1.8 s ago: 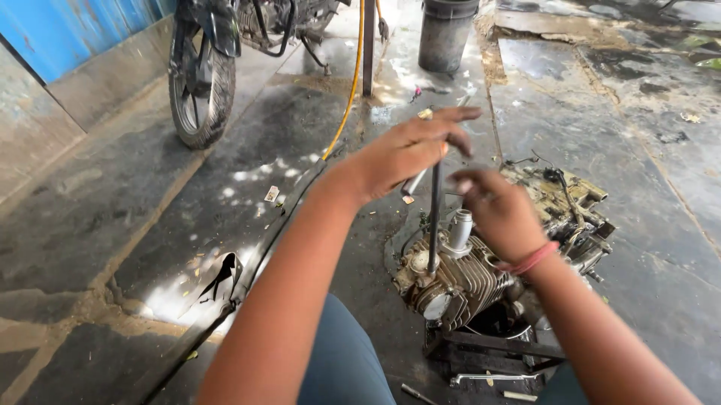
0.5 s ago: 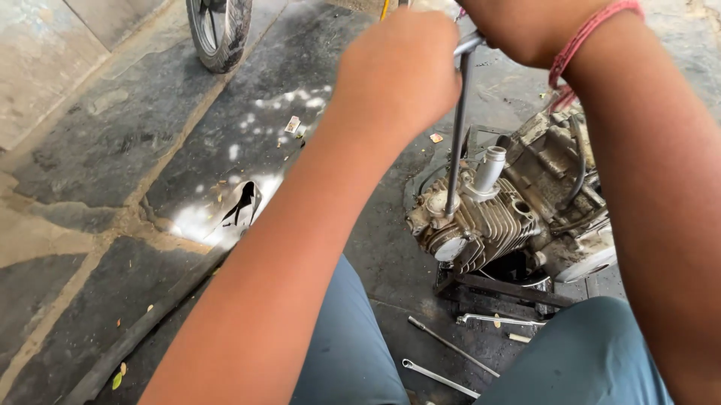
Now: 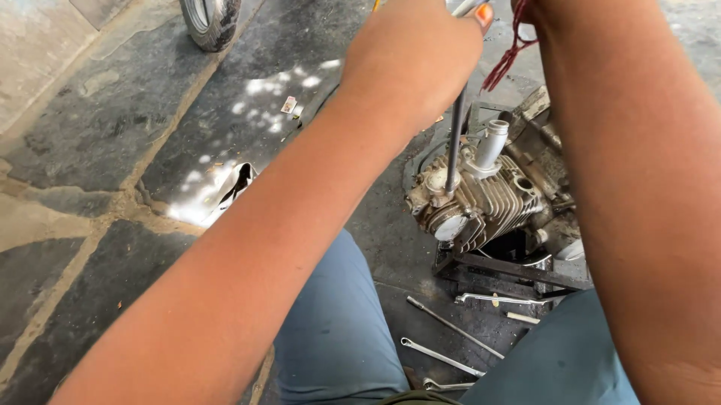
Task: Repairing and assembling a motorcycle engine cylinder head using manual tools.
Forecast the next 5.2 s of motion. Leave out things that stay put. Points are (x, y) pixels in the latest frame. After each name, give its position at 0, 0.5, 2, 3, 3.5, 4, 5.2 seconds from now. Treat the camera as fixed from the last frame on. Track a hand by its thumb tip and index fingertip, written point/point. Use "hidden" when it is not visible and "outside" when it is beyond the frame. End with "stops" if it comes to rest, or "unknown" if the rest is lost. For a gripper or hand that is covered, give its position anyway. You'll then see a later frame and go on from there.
large T-handle socket wrench: (457, 118) (489, 102) (471, 26) (457, 87) (486, 83) (469, 80) (511, 81)
left hand: (469, 24)/(443, 36) (581, 41)/(519, 80) (479, 155)/(488, 142) (474, 153)/(475, 137) (472, 154)/(470, 131) (468, 148)/(472, 131) (484, 140)/(481, 133)

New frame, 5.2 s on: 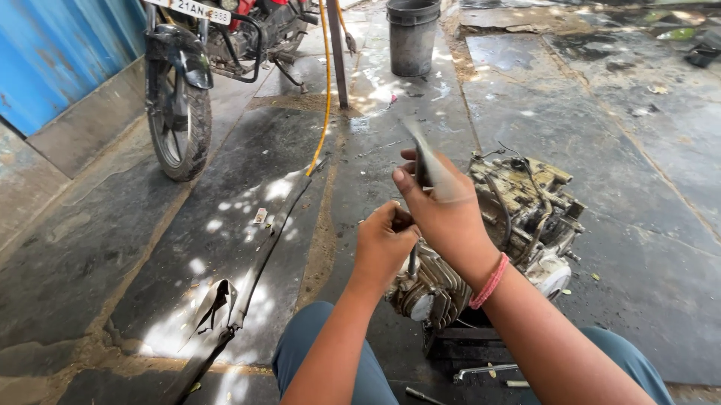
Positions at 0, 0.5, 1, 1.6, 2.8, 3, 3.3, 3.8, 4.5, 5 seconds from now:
large T-handle socket wrench: (421, 180) (424, 173) (413, 173) (419, 171) (423, 209) (437, 195) (532, 228) (527, 281) (412, 201) (413, 198)
left hand: (419, 225)/(416, 219) (421, 220)/(417, 211) (413, 216)/(412, 208) (421, 221)/(416, 215) (425, 266)/(412, 254) (423, 279)/(420, 264) (422, 255)/(414, 252) (391, 248)/(395, 258) (402, 259)/(399, 244) (408, 259)/(407, 248)
right hand: (406, 175)/(413, 163) (403, 161)/(409, 158) (393, 163)/(399, 156) (402, 157)/(404, 156) (412, 146)/(408, 151) (436, 128)/(424, 130) (576, 142)/(556, 145) (569, 200)/(569, 143) (378, 131)/(390, 101) (383, 119)/(391, 108)

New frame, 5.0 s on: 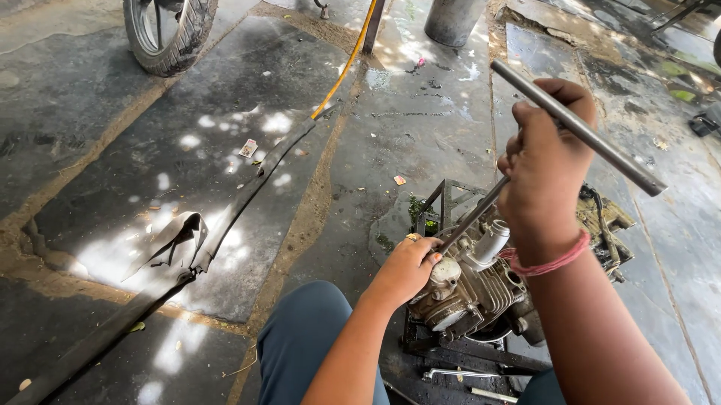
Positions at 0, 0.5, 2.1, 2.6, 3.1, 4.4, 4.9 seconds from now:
large T-handle socket wrench: (490, 198) (464, 184) hidden hidden outside hidden hidden
silver double-ended ring spanner: hidden hidden outside outside outside (521, 335) (474, 259)
left hand: (440, 254)/(439, 241) (434, 259)/(435, 252) (425, 359)/(423, 365) (402, 393)/(399, 389) outside/(384, 398) (504, 314)/(512, 313) (433, 232)/(437, 220)
right hand: (526, 100)/(541, 90) (469, 84)/(444, 86) unknown

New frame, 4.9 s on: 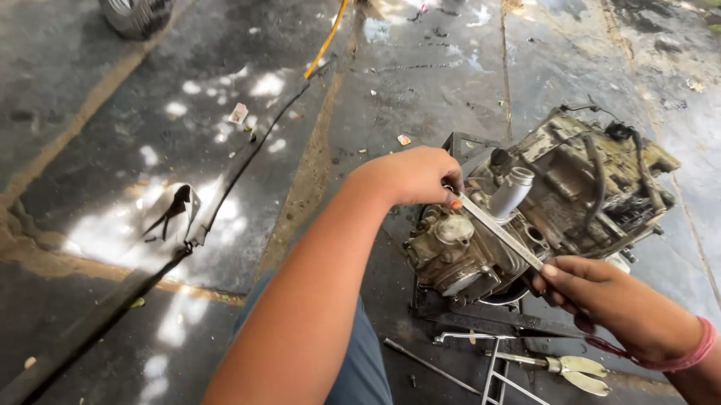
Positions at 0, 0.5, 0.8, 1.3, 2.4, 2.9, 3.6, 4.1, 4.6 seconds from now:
silver double-ended ring spanner: (501, 234) (496, 235) (494, 230) (436, 275) (472, 152) (533, 247) outside hidden hidden
left hand: (453, 206)/(457, 191) (439, 213)/(451, 204) (442, 204)/(449, 201) (432, 200)/(435, 193) (430, 198)/(424, 197) (435, 215)/(439, 203) (443, 195)/(432, 191) (422, 198)/(427, 192) (419, 210)/(425, 199)
right hand: (544, 269)/(538, 286) (545, 265)/(535, 271) (545, 261)/(536, 277) (434, 301)/(421, 316) (502, 92)/(516, 94) unknown

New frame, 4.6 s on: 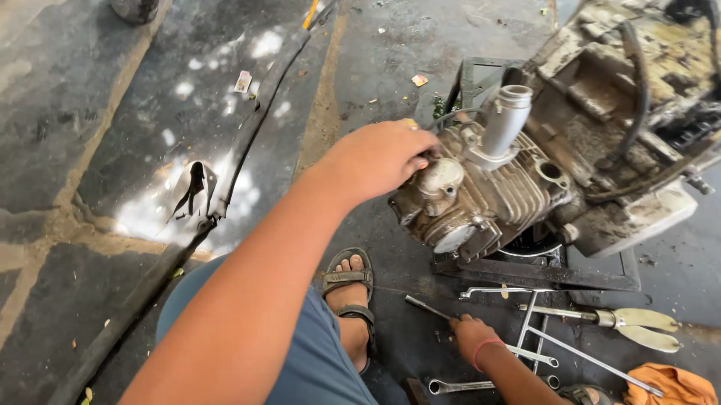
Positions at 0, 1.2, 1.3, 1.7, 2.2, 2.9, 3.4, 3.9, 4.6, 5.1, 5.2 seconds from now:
left hand: (424, 160)/(431, 144) (443, 122)/(439, 129) (448, 121)/(440, 128) (446, 101)/(447, 135) (439, 86)/(441, 142) (440, 84)/(442, 141) (476, 79)/(446, 126) (433, 85)/(441, 144) (424, 73)/(432, 144) (409, 80)/(428, 137) (403, 86)/(424, 140)
right hand: (456, 335)/(452, 324) (456, 154)/(466, 140) (454, 165)/(448, 163) (448, 161)/(447, 150) (440, 151)/(450, 139) (443, 158)/(456, 145) (444, 158)/(455, 149) (454, 150)/(463, 134) (450, 139)/(467, 128) (439, 144)/(454, 128) (440, 150)/(455, 134)

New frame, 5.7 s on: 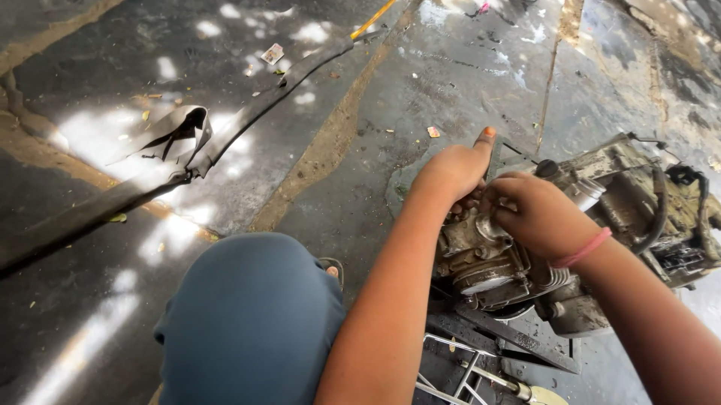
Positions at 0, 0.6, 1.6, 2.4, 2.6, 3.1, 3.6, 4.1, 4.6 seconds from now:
domed metal tappet cover: (491, 226) (491, 226) (491, 226) (491, 226) (491, 226) (491, 226) (491, 226) (498, 225) (505, 199)
left hand: (491, 128)/(478, 189) (495, 144)/(476, 186) (484, 134)/(464, 149) (502, 119)/(478, 143) (603, 77)/(547, 99) (592, 121)/(549, 124) (593, 69)/(552, 70) (589, 71)/(547, 69) (565, 76)/(526, 74)
right hand: (490, 210)/(493, 206) (487, 200)/(500, 197) (490, 205)/(508, 198) (497, 212)/(492, 203) (499, 208)/(484, 189) (502, 201)/(491, 191) (498, 202)/(488, 199) (485, 200)/(474, 185) (507, 179)/(509, 173)

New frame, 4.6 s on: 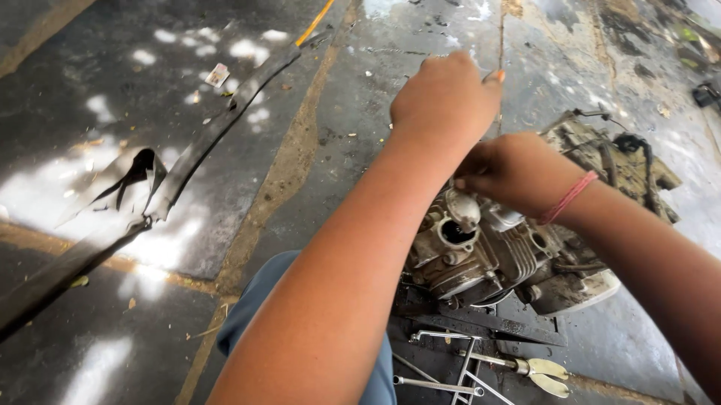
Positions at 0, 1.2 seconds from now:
domed metal tappet cover: (463, 207) (520, 343)
left hand: (501, 74)/(463, 75) (692, 287)/(625, 236)
right hand: (462, 186)/(465, 177) (539, 336)/(522, 343)

